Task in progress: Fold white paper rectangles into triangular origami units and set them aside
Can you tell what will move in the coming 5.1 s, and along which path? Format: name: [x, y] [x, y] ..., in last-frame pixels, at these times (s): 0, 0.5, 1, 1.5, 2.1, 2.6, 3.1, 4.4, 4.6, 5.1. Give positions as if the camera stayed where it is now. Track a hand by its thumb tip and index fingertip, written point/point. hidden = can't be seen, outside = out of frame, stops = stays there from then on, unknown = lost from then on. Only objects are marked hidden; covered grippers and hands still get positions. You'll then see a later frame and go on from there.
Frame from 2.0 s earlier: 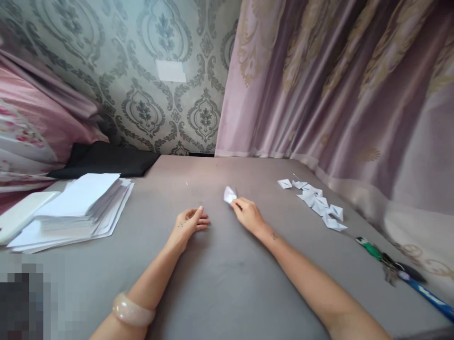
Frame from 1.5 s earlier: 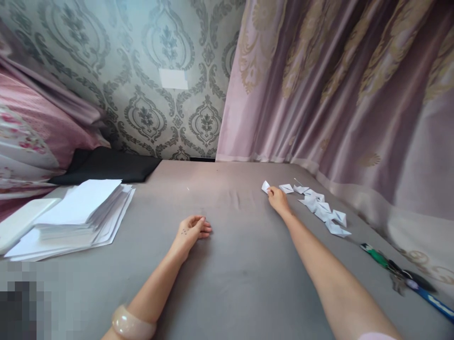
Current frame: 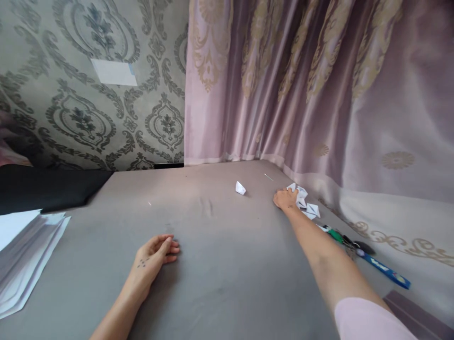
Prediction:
white paper rectangle: [13, 228] [13, 228] [13, 228] [13, 228] [13, 228] [13, 228] outside [150, 255] [162, 255] [165, 250]
pile of white origami units: [303, 202] [311, 210] [310, 214] stops
left hand: [177, 237]/[173, 238] [177, 237]/[174, 237] [178, 236]/[173, 238] [176, 236]/[174, 238] [141, 243]/[138, 242] outside outside [157, 277]/[170, 265] [174, 270]/[184, 263] [178, 269]/[183, 271]
right hand: [278, 195]/[278, 195] [285, 205]/[285, 206] [244, 194]/[242, 188] [250, 195]/[249, 189] [187, 256]/[186, 251] [182, 251]/[181, 245] [181, 250]/[180, 245] [191, 248]/[187, 241] [194, 253]/[182, 243] [189, 260]/[179, 263]

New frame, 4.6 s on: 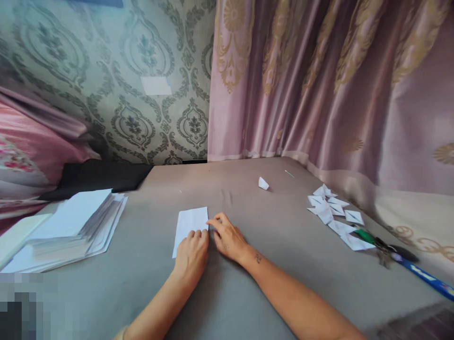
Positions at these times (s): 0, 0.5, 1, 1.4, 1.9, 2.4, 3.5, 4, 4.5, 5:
white paper rectangle: [192, 230] [194, 227] [206, 221] [208, 224] [208, 221] stops
left hand: [201, 243]/[208, 240] [203, 243]/[207, 246] [183, 242]/[197, 225] [189, 241]/[199, 238] [193, 227]/[193, 234] [194, 226]/[193, 233] [195, 224]/[191, 234] [194, 224]/[195, 222] [191, 242]/[204, 232] [186, 248]/[202, 230]
right hand: [216, 233]/[207, 224] [212, 237]/[204, 239] [220, 227]/[211, 230] [220, 241]/[211, 227] [219, 220]/[220, 229] [219, 220]/[221, 228] [220, 219]/[222, 227] [220, 220]/[221, 220] [211, 233]/[207, 226] [200, 245]/[200, 228]

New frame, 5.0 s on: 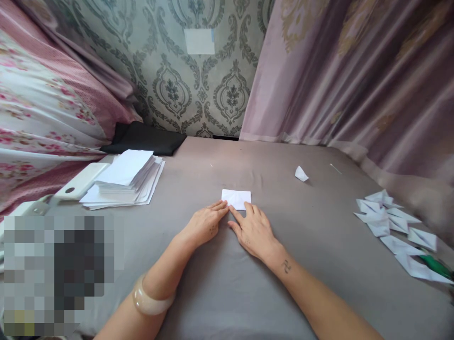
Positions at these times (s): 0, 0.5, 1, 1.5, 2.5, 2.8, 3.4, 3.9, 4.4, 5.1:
white paper rectangle: [236, 199] [236, 200] [236, 200] [238, 201] [234, 209] [233, 208] [233, 205] [232, 204] stops
left hand: [216, 220]/[231, 208] [211, 216]/[227, 210] [217, 209]/[223, 204] [227, 211]/[235, 209] [218, 213]/[232, 208] [218, 213]/[231, 208] [219, 216]/[233, 204] [223, 211]/[229, 210] [224, 206]/[222, 209] [222, 201]/[220, 210]
right hand: [230, 222]/[230, 206] [244, 219]/[244, 208] [253, 208]/[252, 213] [253, 197]/[250, 190] [253, 208]/[250, 204] [247, 209]/[247, 208] [244, 207]/[246, 206] [241, 220]/[236, 208] [241, 205]/[241, 211] [239, 203]/[243, 211]

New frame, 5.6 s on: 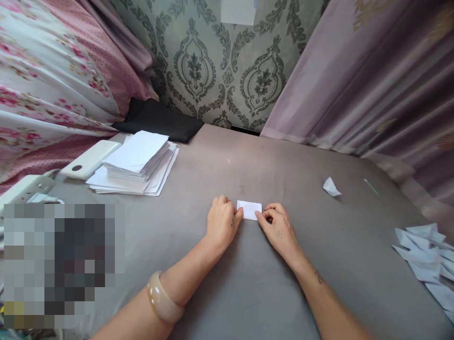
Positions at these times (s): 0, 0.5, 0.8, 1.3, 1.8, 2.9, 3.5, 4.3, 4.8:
left hand: [240, 207]/[235, 217] [240, 208]/[240, 208] [241, 210]/[245, 212] [237, 211]/[244, 209] [235, 213]/[243, 209] [238, 219]/[242, 217] [234, 222]/[244, 220] [240, 213]/[240, 218] [239, 212]/[236, 217]
right hand: [258, 213]/[261, 222] [259, 212]/[263, 221] [260, 214]/[255, 209] [241, 237]/[241, 215] [246, 233]/[248, 218] [266, 223]/[256, 212] [254, 230]/[252, 229] [257, 218]/[255, 223] [256, 217]/[256, 223]

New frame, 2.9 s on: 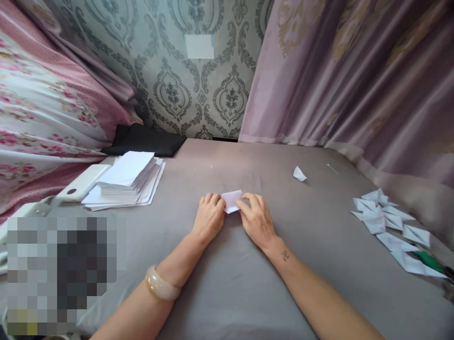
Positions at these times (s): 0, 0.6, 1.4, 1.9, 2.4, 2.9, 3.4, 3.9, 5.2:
left hand: [221, 210]/[225, 209] [218, 214]/[227, 211] [222, 206]/[223, 210] [222, 205]/[220, 210] [221, 207]/[222, 207] [221, 205]/[222, 207] [221, 205]/[228, 206] [221, 207]/[232, 208] [212, 202]/[211, 192]
right hand: [243, 208]/[235, 202] [235, 216]/[235, 217] [237, 207]/[237, 212] [237, 207]/[238, 212] [238, 207]/[238, 213] [238, 207]/[239, 213] [237, 208]/[239, 213] [241, 209]/[234, 207] [232, 212]/[230, 206]

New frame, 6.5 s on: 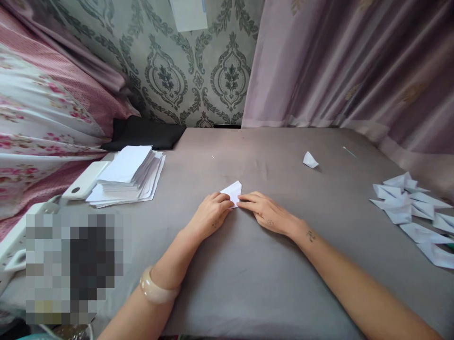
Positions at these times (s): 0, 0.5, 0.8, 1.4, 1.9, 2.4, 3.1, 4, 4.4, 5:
left hand: [231, 208]/[237, 207] [232, 198]/[234, 203] [231, 198]/[233, 200] [232, 198]/[232, 200] [232, 198]/[233, 201] [227, 195]/[226, 199] [226, 195]/[224, 198] [244, 226]/[235, 204] [229, 212]/[224, 198] [228, 198]/[236, 199]
right hand: [254, 207]/[234, 205] [255, 206]/[236, 205] [255, 206]/[236, 205] [255, 206]/[238, 207] [257, 208]/[236, 207] [251, 208]/[236, 206] [247, 208]/[234, 208] [247, 209]/[230, 202] [240, 215]/[230, 208] [244, 222]/[229, 214]

